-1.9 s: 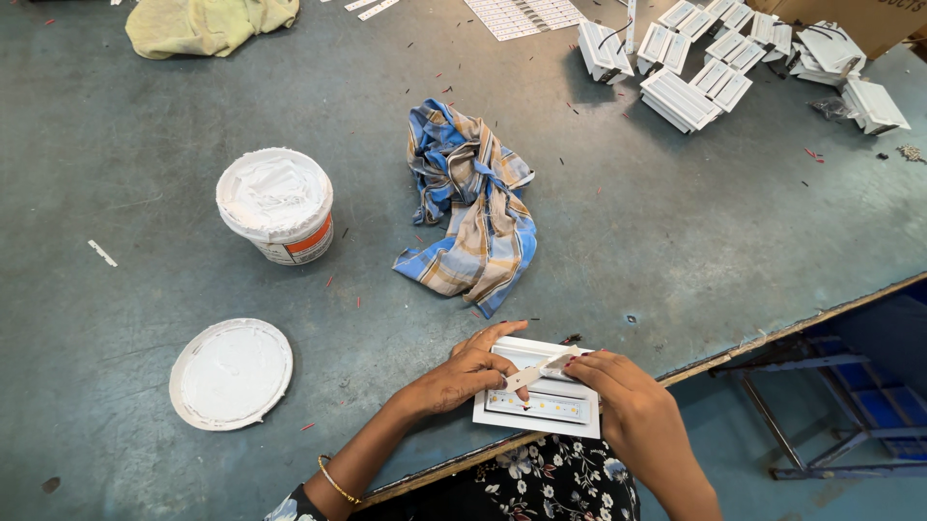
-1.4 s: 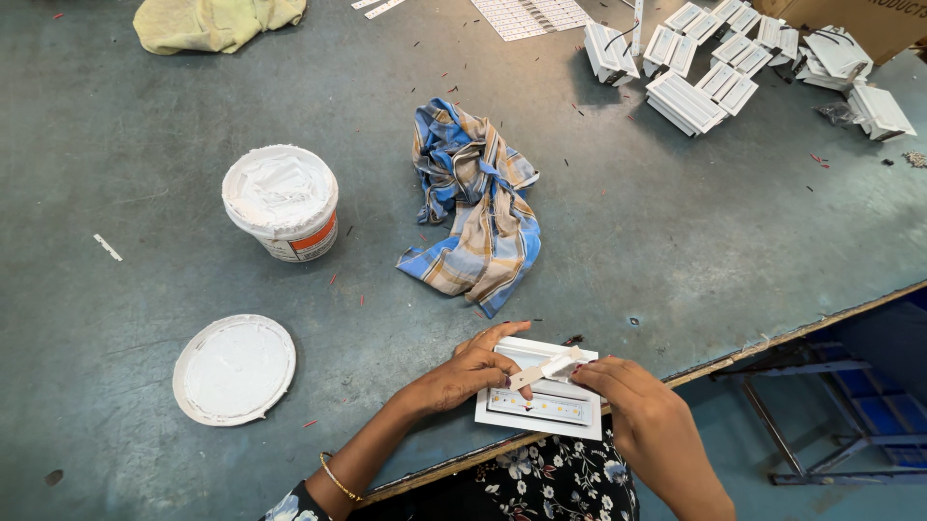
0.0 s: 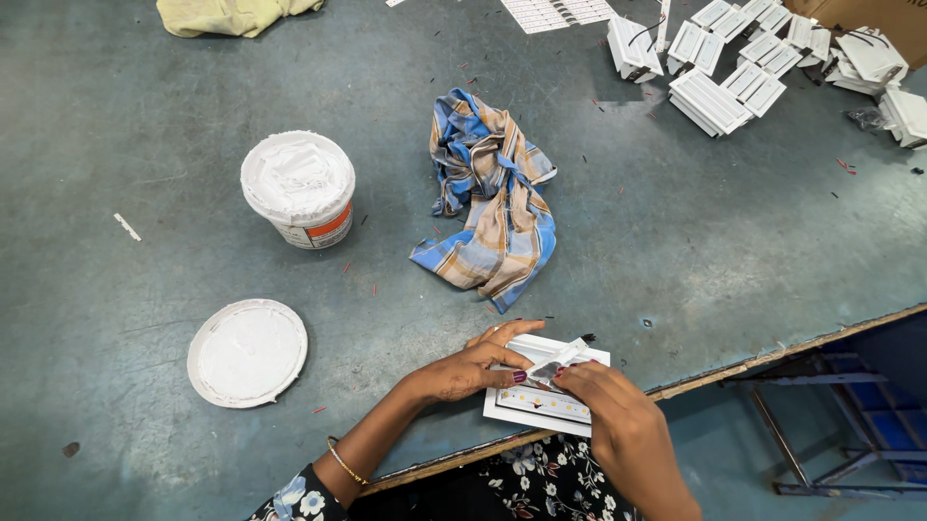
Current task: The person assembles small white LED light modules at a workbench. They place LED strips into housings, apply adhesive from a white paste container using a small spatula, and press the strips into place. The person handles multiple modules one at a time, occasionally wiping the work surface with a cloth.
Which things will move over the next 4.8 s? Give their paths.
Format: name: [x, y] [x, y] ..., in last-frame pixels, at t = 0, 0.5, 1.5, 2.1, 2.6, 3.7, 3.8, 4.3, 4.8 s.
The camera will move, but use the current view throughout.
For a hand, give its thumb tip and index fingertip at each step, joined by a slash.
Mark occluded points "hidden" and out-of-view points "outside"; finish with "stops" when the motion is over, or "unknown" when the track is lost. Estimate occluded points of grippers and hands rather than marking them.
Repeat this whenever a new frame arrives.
flat metal spatula: [547, 372] [569, 357] [590, 362] [583, 357] [558, 368] [553, 367] [547, 369] [593, 335] [342, 319]
left hand: [524, 385]/[539, 380] [525, 392]/[544, 386] [521, 378]/[543, 380] [520, 379]/[542, 382] [522, 379]/[542, 382] [525, 380]/[545, 375] [526, 381]/[546, 374] [532, 380]/[556, 378] [532, 360]/[547, 346]
right hand: [596, 401]/[565, 374] [615, 389]/[586, 364] [634, 396]/[607, 369] [623, 393]/[598, 362] [598, 408]/[572, 377] [601, 409]/[572, 378] [594, 412]/[566, 382] [639, 368]/[626, 341] [363, 304]/[358, 291]

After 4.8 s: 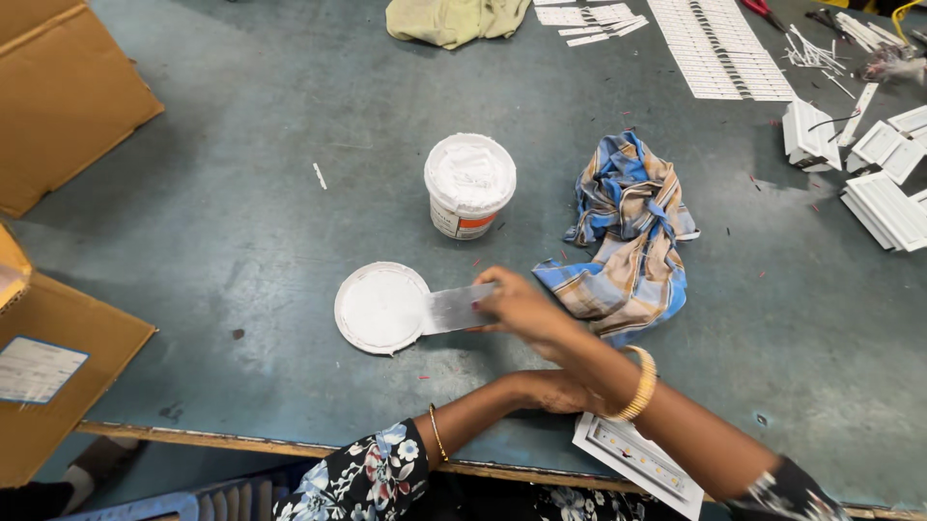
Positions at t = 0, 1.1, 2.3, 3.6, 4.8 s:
white LED module housing: [640, 456] [633, 442] [640, 442] [630, 438] [639, 440]
flat metal spatula: [458, 308] [434, 318] stops
left hand: [617, 414]/[633, 406] [602, 405]/[607, 428] [603, 389]/[620, 375] [609, 405]/[614, 388] [616, 404]/[619, 387]
right hand: [474, 302]/[472, 289] [698, 458]/[689, 433] [715, 459]/[700, 455] [668, 436]/[675, 392] [624, 311]/[618, 263]

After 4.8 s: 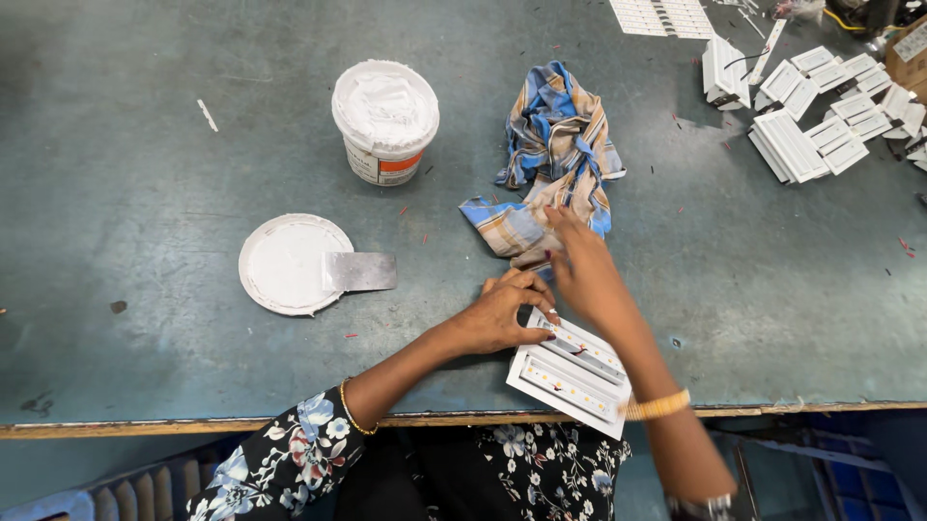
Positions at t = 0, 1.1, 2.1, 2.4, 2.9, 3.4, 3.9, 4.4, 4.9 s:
white LED module housing: [571, 373] [570, 377] [567, 380] [573, 375] [571, 352] [559, 323] [539, 376] [536, 409] [535, 420]
white LED strip: [579, 344] [578, 346] [572, 347] [586, 352] hidden hidden hidden [561, 389] [563, 397]
left hand: [549, 342]/[552, 327] [547, 349]/[551, 333] [555, 384]/[561, 352] [549, 380]/[559, 347] [554, 336]/[533, 335] [538, 294]/[537, 308] [526, 379]/[526, 353] [530, 423]/[540, 384] [534, 437]/[541, 393]
right hand: [555, 253]/[548, 204] [606, 371]/[596, 352] [600, 369]/[582, 356] [667, 384]/[675, 360] [575, 396]/[583, 384] [563, 365]/[581, 345] [522, 410]/[510, 411] [524, 452]/[521, 422] [534, 445]/[535, 432]

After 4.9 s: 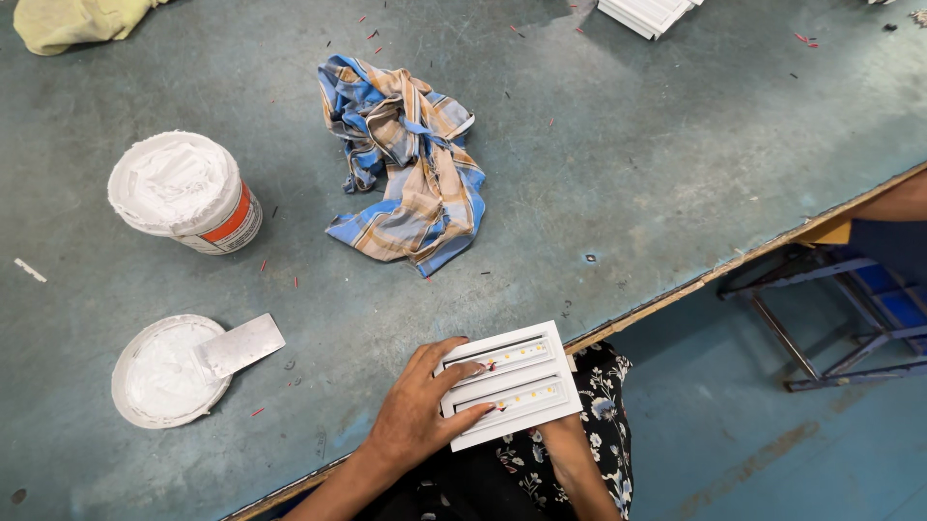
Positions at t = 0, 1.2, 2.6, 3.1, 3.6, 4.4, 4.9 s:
white LED module housing: [507, 384] [528, 424] [429, 308] [498, 400] [543, 428] [534, 414] [520, 382]
white LED strip: [501, 359] [527, 398] hidden [495, 366] [539, 411] [526, 392] [513, 359]
left hand: [487, 409]/[479, 366] [500, 452]/[503, 402] [357, 326]/[399, 313] [441, 442]/[442, 372] [506, 492]/[497, 424] [495, 474]/[495, 402] [491, 421]/[490, 370]
right hand: [529, 400]/[528, 387] [548, 410]/[536, 386] [482, 355]/[464, 344] [531, 407]/[527, 349] [567, 400]/[553, 362] [585, 383]/[563, 352] [559, 371]/[531, 350]

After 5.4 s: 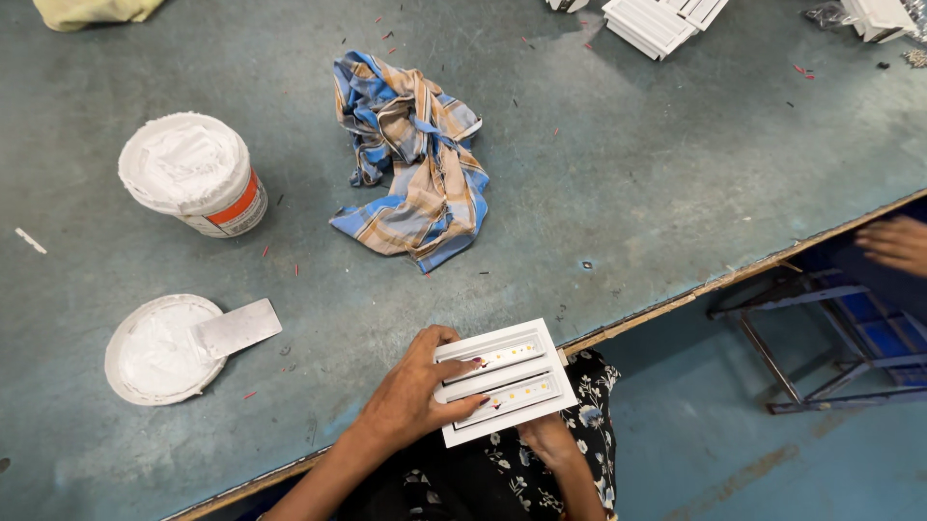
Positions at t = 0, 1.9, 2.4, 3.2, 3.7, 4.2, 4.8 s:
white LED module housing: [503, 381] [802, 104] stops
white LED module housing: [566, 4] [566, 4] outside [568, 164] [565, 227] stops
blue and tan plaid cloth: [411, 161] [411, 161] [411, 161] [411, 161] [408, 153] [409, 217] [404, 233]
white LED strip: hidden hidden hidden [594, 131] [608, 197] stops
right hand: [523, 380]/[505, 368] [680, 101]/[740, 70] [519, 6]/outside [581, 226]/[578, 188] [392, 231]/[386, 188] [405, 272]/[401, 260] [413, 258]/[416, 266]

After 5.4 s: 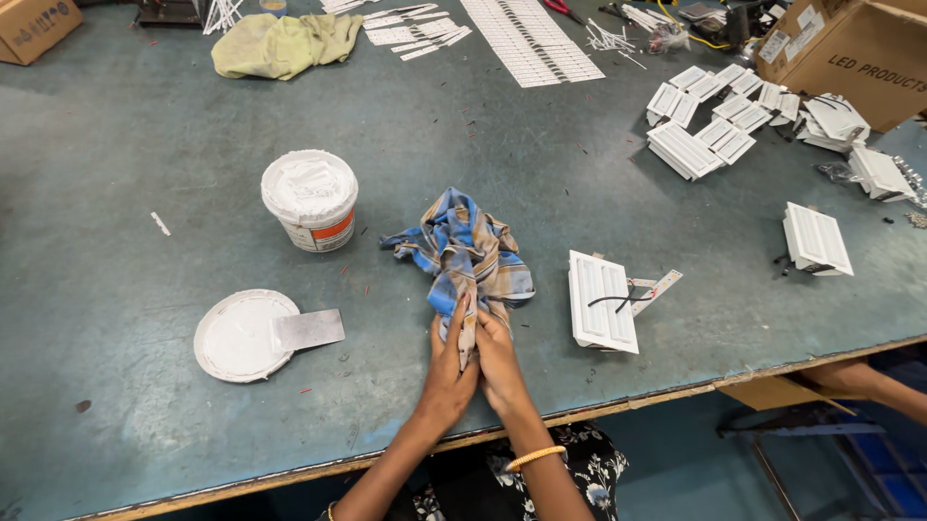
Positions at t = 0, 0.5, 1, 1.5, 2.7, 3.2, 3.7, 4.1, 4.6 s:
white LED module housing: [601, 302] [601, 302] [601, 302] [593, 315] [537, 401] [526, 404] [530, 404] [522, 405] [529, 413]
blue and tan plaid cloth: [463, 263] [465, 264] [470, 233] [462, 214] [440, 192] stops
white LED strip: [643, 284] [643, 284] [643, 284] [625, 282] [526, 346] [544, 357] [586, 447] [590, 441] [593, 369]
left hand: [475, 355]/[461, 301] [484, 379]/[489, 353] [487, 255]/[484, 221] [512, 254]/[502, 191] [508, 448]/[494, 339] [499, 453]/[484, 351] [523, 447]/[531, 343] [555, 389]/[538, 372] [500, 373]/[487, 367]
right hand: [469, 315]/[454, 303] [477, 312]/[478, 305] [531, 318]/[537, 290] [573, 356]/[584, 341] [586, 389]/[574, 378] [559, 372]/[557, 360] [607, 435]/[589, 420] [605, 428]/[589, 417] [599, 354]/[578, 335]

